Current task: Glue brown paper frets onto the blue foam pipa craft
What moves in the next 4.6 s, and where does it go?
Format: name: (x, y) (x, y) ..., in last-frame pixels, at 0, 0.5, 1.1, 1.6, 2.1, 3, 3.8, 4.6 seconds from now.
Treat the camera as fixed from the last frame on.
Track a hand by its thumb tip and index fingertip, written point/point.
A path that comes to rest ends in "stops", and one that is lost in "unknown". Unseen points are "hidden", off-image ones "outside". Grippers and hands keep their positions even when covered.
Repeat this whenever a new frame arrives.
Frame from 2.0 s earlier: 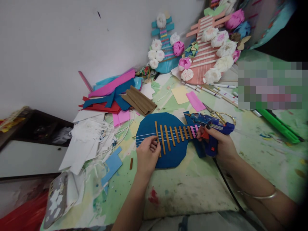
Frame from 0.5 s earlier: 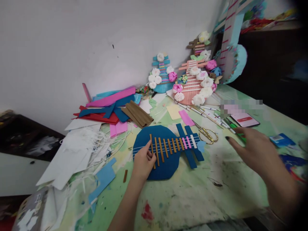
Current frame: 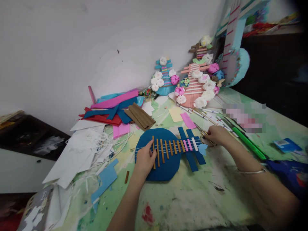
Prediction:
gold-handled scissors: (204, 133) (213, 125) (176, 157) (177, 157) (177, 157) (180, 152) (209, 133) (209, 135)
long brown paper fret strip: (154, 151) (152, 146) (154, 157) (155, 159) (156, 158) (155, 159) (153, 151) (154, 151)
left hand: (154, 150)/(154, 139) (152, 149)/(153, 141) (156, 154)/(156, 152) (158, 157)/(160, 155) (159, 157)/(160, 155) (158, 156)/(160, 154) (156, 146)/(156, 143) (156, 146)/(156, 144)
right hand: (205, 136)/(209, 138) (207, 126)/(210, 125) (167, 164)/(174, 161) (167, 165)/(173, 161) (168, 163)/(178, 163) (173, 157)/(177, 160) (208, 136)/(206, 135) (195, 142)/(194, 136)

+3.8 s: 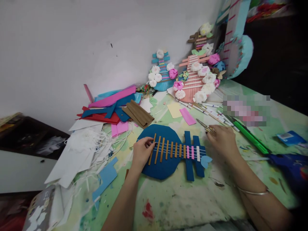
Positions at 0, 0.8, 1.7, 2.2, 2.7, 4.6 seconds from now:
blue hot glue gun: (290, 166) (290, 166) (290, 166) (290, 166) (290, 166) (291, 152)
long brown paper fret strip: (152, 149) (153, 149) (154, 149) (152, 149) (161, 158) (158, 155)
left hand: (154, 143)/(154, 140) (155, 144)/(154, 142) (153, 149)/(156, 142) (152, 148)/(154, 142) (162, 159)/(160, 154) (160, 153)/(164, 148)
right hand: (207, 132)/(206, 130) (194, 138)/(193, 132) (195, 139)/(196, 132) (201, 137)/(202, 129) (173, 153)/(169, 145) (284, 172)/(258, 165)

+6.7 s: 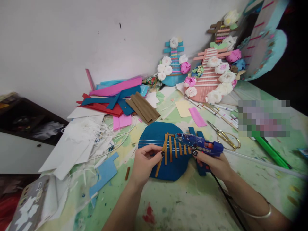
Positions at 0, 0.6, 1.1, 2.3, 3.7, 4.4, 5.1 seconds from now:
blue hot glue gun: (202, 145) (201, 148) (202, 148) (202, 147) (202, 150) (205, 149) (205, 153)
right hand: (193, 152)/(198, 163) (191, 156)/(195, 164) (192, 155)/(195, 164) (195, 156)/(193, 162) (193, 161)/(193, 162) (196, 157)/(196, 161) (197, 162)/(194, 156)

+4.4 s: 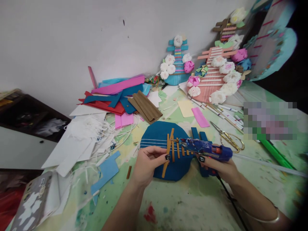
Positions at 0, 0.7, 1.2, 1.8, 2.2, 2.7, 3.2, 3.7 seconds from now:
blue hot glue gun: (209, 150) (209, 154) (210, 148) (211, 150) (207, 153) (204, 156) (213, 154) (206, 153)
long brown paper fret strip: (168, 153) (168, 153) (169, 153) (167, 149) (166, 149) (166, 148) (164, 147) (168, 144)
left hand: (170, 156)/(167, 151) (171, 156)/(167, 151) (172, 157)/(169, 151) (167, 152)/(167, 149) (166, 147)/(167, 147) (165, 147)/(167, 147) (165, 146)/(165, 146) (169, 149)/(170, 146)
right hand: (200, 159)/(200, 162) (201, 163)/(197, 157) (201, 157)/(198, 159) (202, 158)/(201, 160) (196, 162)/(194, 163) (195, 163)/(197, 168) (201, 160)/(200, 162) (196, 160)/(197, 161)

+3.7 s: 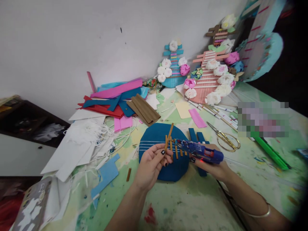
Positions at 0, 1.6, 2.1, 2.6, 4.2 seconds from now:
long brown paper fret strip: (166, 145) (168, 144) (167, 142) (169, 141) (171, 140)
left hand: (167, 150)/(168, 146) (167, 149)/(164, 149) (166, 149)/(164, 148) (164, 149)/(162, 147) (163, 150)/(161, 150)

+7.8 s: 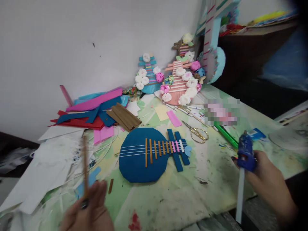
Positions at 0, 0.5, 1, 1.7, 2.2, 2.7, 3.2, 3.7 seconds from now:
blue hot glue gun: (246, 153) (266, 160) (252, 156) hidden hidden hidden hidden hidden
long brown paper fret strip: hidden hidden (127, 166) (137, 157) (134, 155) (137, 153) stops
right hand: (235, 163)/(246, 161) (259, 167)/(268, 167) (214, 140)/(208, 134) (143, 136)/(142, 140) (140, 136)/(139, 140) (143, 134)/(141, 139) (144, 135)/(143, 140) (144, 136)/(147, 141)

